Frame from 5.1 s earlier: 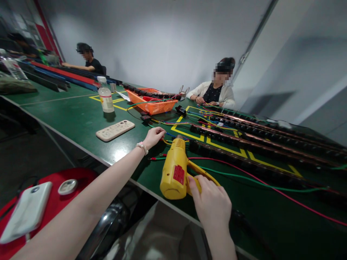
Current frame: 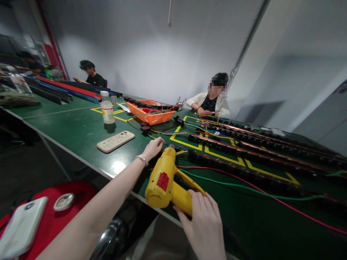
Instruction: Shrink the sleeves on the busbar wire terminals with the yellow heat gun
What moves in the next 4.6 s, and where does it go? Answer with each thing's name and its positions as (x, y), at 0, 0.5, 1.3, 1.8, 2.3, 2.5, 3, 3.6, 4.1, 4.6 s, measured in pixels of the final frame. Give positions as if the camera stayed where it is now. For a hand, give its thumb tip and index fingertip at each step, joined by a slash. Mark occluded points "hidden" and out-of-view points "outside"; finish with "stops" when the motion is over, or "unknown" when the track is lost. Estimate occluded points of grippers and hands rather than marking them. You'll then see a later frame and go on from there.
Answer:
yellow heat gun: (164, 179) (156, 176) (176, 185) (168, 182) (152, 176) (153, 176) (163, 179) (172, 183) (168, 181) (152, 174)
right hand: (177, 205)/(188, 193) (169, 200)/(181, 189) (193, 215)/(201, 194) (183, 212)/(191, 194) (167, 201)/(174, 184) (167, 201)/(173, 184) (178, 207)/(185, 189) (189, 213)/(196, 195) (183, 210)/(190, 193) (167, 199)/(173, 182)

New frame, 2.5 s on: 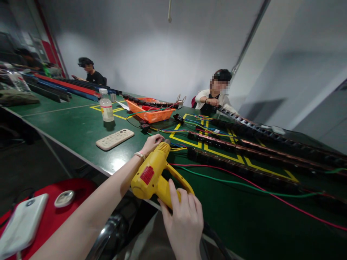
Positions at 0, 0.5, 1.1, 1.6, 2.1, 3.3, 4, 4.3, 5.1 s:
yellow heat gun: (151, 173) (161, 176) (171, 181) (167, 179) (150, 172) (174, 181) (163, 176) (153, 172) (154, 174)
right hand: (165, 198)/(171, 181) (176, 204)/(183, 186) (187, 210)/(194, 192) (182, 207)/(189, 190) (165, 196)/(171, 180) (190, 210)/(198, 193) (177, 203)/(184, 187) (167, 197)/(174, 181) (169, 199)/(176, 182)

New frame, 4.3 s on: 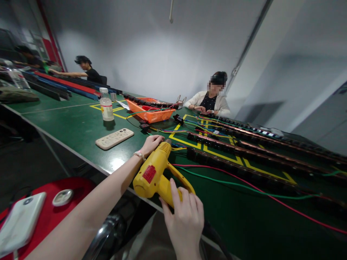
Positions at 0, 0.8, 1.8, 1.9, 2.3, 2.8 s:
yellow heat gun: (152, 172) (154, 173) (167, 176) (163, 176) (154, 172) (160, 177)
right hand: (166, 196)/(173, 181) (168, 199)/(175, 182) (180, 205)/(187, 188) (176, 202)/(184, 186) (167, 197)/(174, 181) (176, 203)/(183, 186)

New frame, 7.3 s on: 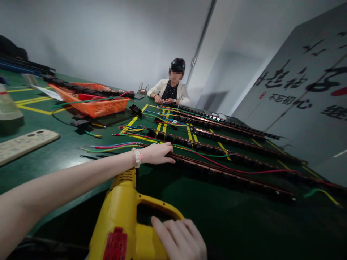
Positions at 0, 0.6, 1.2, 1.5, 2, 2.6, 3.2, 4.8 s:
yellow heat gun: (120, 220) (131, 217) (140, 214) (144, 213) (142, 199) (91, 210) (71, 213) (128, 198)
black and copper busbar with short multicolored wires: (225, 174) (215, 169) (211, 175) (203, 175) (205, 172) (206, 171) (209, 169) (206, 171)
left hand: (175, 161)/(170, 154) (121, 146)/(122, 144) (115, 158)/(119, 157) (114, 159)/(108, 158) (105, 145)/(101, 153) (104, 143)/(100, 149) stops

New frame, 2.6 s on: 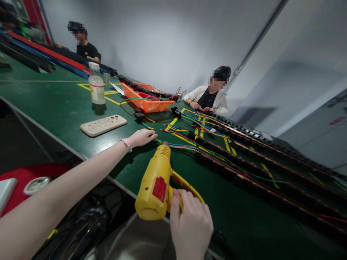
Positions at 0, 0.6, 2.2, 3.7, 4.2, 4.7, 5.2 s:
yellow heat gun: (157, 184) (144, 179) (180, 185) hidden hidden hidden (147, 177)
black and copper busbar with short multicolored wires: (256, 188) (258, 188) (256, 189) (263, 190) stops
right hand: (176, 192)/(177, 197) (163, 202)/(179, 187) (193, 219)/(210, 208) unknown

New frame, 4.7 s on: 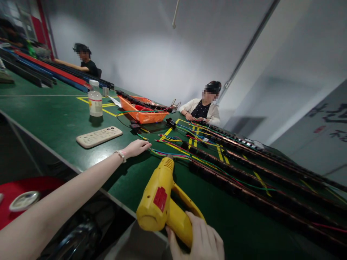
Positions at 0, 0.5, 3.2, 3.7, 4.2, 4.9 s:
yellow heat gun: hidden (141, 188) (144, 192) (143, 192) (153, 194) (173, 198)
black and copper busbar with short multicolored wires: (250, 196) (252, 197) (253, 196) (246, 196) (242, 195) (246, 198)

